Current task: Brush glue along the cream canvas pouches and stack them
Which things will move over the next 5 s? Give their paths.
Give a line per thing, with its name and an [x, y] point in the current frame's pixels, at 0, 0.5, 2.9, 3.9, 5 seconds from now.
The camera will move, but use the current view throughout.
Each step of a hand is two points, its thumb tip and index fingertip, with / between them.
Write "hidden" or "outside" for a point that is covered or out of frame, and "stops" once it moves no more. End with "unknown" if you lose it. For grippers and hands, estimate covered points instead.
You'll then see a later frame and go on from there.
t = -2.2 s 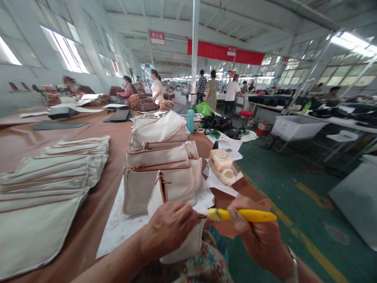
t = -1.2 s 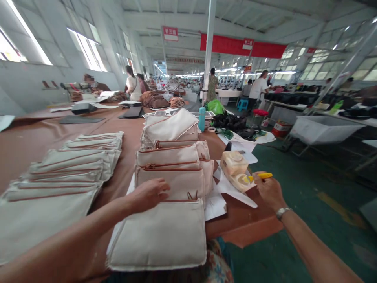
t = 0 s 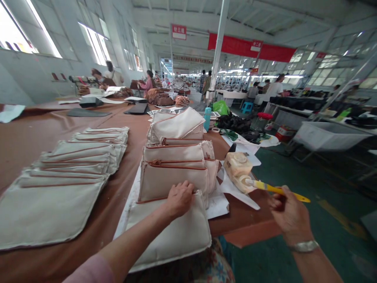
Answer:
yellow glue brush: [276, 189] [245, 206] [258, 213] [247, 185] [262, 221]
cream canvas pouch: [170, 231] [174, 237] [41, 230] stops
cream canvas pouch: [172, 179] [172, 179] [173, 191] [187, 216] [190, 217]
left hand: [193, 197]/[192, 193] [198, 210]/[196, 211] [182, 180]/[184, 174] [210, 201]/[212, 204] [218, 244]/[213, 245]
right hand: [281, 186]/[280, 193] [250, 198]/[246, 205] [257, 209]/[261, 217] [250, 179]/[246, 188] [264, 207]/[259, 216]

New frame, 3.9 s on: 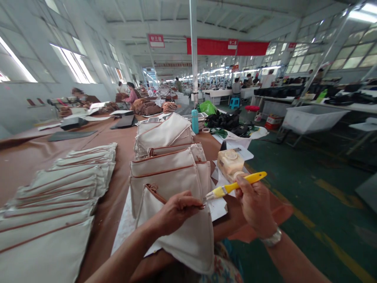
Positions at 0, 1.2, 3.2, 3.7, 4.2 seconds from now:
yellow glue brush: [236, 186] [250, 224] [313, 225] hidden hidden
cream canvas pouch: [180, 230] [180, 230] [164, 249] [153, 281] [156, 262]
left hand: [202, 209]/[205, 211] [209, 258]/[206, 259] [179, 213]/[177, 215] [174, 253]/[178, 255] [186, 222]/[184, 222]
right hand: [237, 178]/[236, 189] [250, 208]/[247, 218] [325, 218]/[318, 228] unknown

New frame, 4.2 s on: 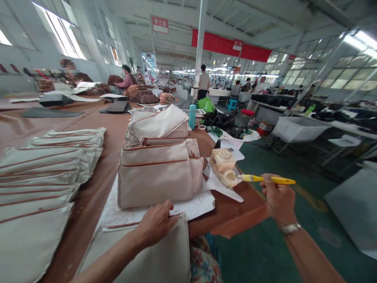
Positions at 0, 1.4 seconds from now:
cream canvas pouch: [138, 253] [155, 252]
left hand: [173, 215]/[171, 215] [181, 216]/[185, 220]

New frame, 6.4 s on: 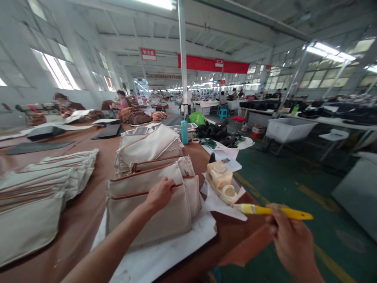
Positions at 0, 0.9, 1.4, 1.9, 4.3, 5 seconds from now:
yellow glue brush: [272, 211] [250, 196] [248, 206] [229, 227] [242, 188] [248, 200]
cream canvas pouch: [150, 216] [160, 216] [158, 237] [152, 261] hidden [145, 248]
left hand: [177, 188]/[175, 190] [184, 195]/[183, 200] [183, 221]/[184, 219] [182, 254]/[186, 247] unknown
right hand: [273, 207]/[269, 209] [246, 197]/[242, 196] [247, 201]/[242, 203] [224, 220]/[224, 220] [239, 188]/[239, 190] [247, 196]/[244, 198]

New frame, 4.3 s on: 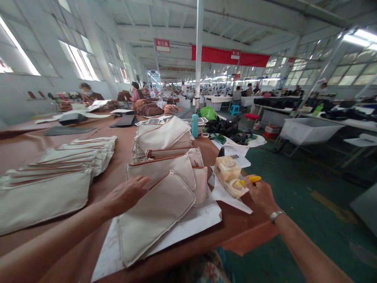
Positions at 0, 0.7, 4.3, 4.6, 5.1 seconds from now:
yellow glue brush: [249, 181] [255, 189] [267, 221] [245, 207] [232, 209]
cream canvas pouch: hidden [157, 220] [10, 223] stops
cream canvas pouch: [159, 173] [159, 173] [165, 197] [169, 232] [170, 248]
right hand: [245, 180]/[245, 183] [254, 185]/[250, 188] [267, 212]/[265, 221] [246, 199]/[244, 205] [239, 200]/[238, 212]

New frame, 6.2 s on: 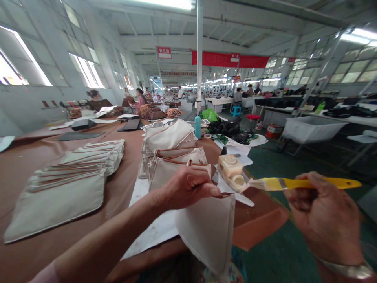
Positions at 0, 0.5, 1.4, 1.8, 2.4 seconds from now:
yellow glue brush: [303, 184] [245, 173] [253, 180] [223, 187] [224, 190]
cream canvas pouch: [205, 224] [162, 219] [162, 236] [166, 240] [168, 250]
left hand: [221, 194]/[211, 200] [177, 187]/[174, 189] [177, 197]/[175, 201] [180, 206]/[178, 210] [187, 220]/[187, 227]
right hand: [304, 174]/[303, 179] [242, 170]/[244, 175] [250, 177]/[250, 180] [223, 180]/[224, 188] [224, 186]/[224, 190]

